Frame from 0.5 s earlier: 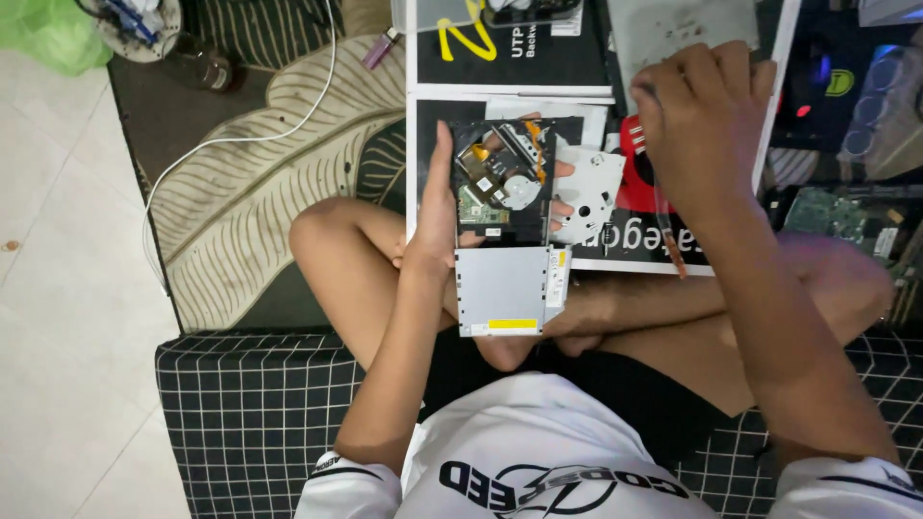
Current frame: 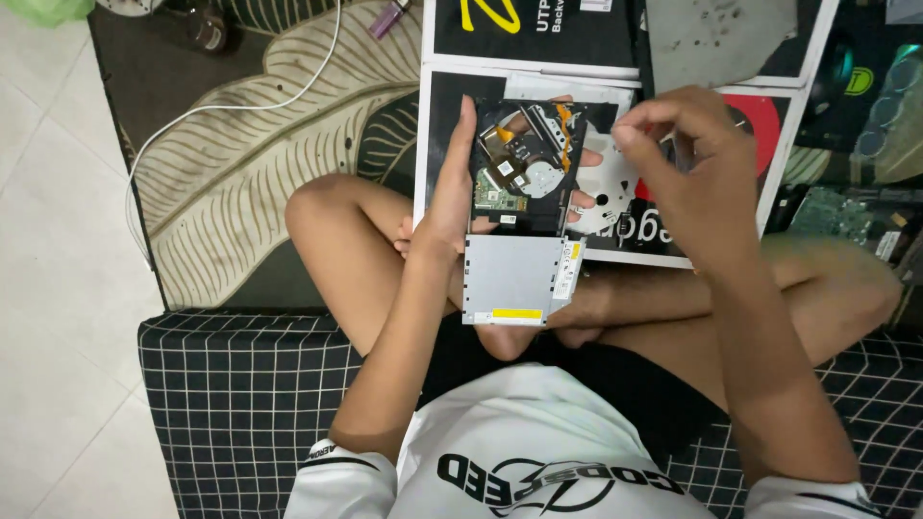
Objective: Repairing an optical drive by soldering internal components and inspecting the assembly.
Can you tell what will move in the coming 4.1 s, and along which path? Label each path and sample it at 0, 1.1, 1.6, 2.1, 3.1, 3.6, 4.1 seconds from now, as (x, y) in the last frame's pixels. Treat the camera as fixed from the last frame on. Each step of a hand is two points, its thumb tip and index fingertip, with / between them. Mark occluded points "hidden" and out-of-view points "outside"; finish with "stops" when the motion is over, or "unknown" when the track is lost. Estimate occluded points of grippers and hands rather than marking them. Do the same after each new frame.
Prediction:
tiny white part: hidden (619, 223) (648, 247) (692, 242) (729, 293) hidden hidden
left hand: (460, 103)/(567, 105) (458, 96)/(561, 95) (450, 94)/(551, 98) (445, 89)/(544, 90) (443, 90)/(545, 105) (445, 91)/(544, 97) (432, 98)/(454, 87)
right hand: (624, 136)/(628, 127) (628, 228)/(627, 220) (653, 254)/(647, 242) (703, 241)/(688, 239) (729, 300)/(716, 290) (734, 235)/(706, 256) (650, 251)/(632, 234)

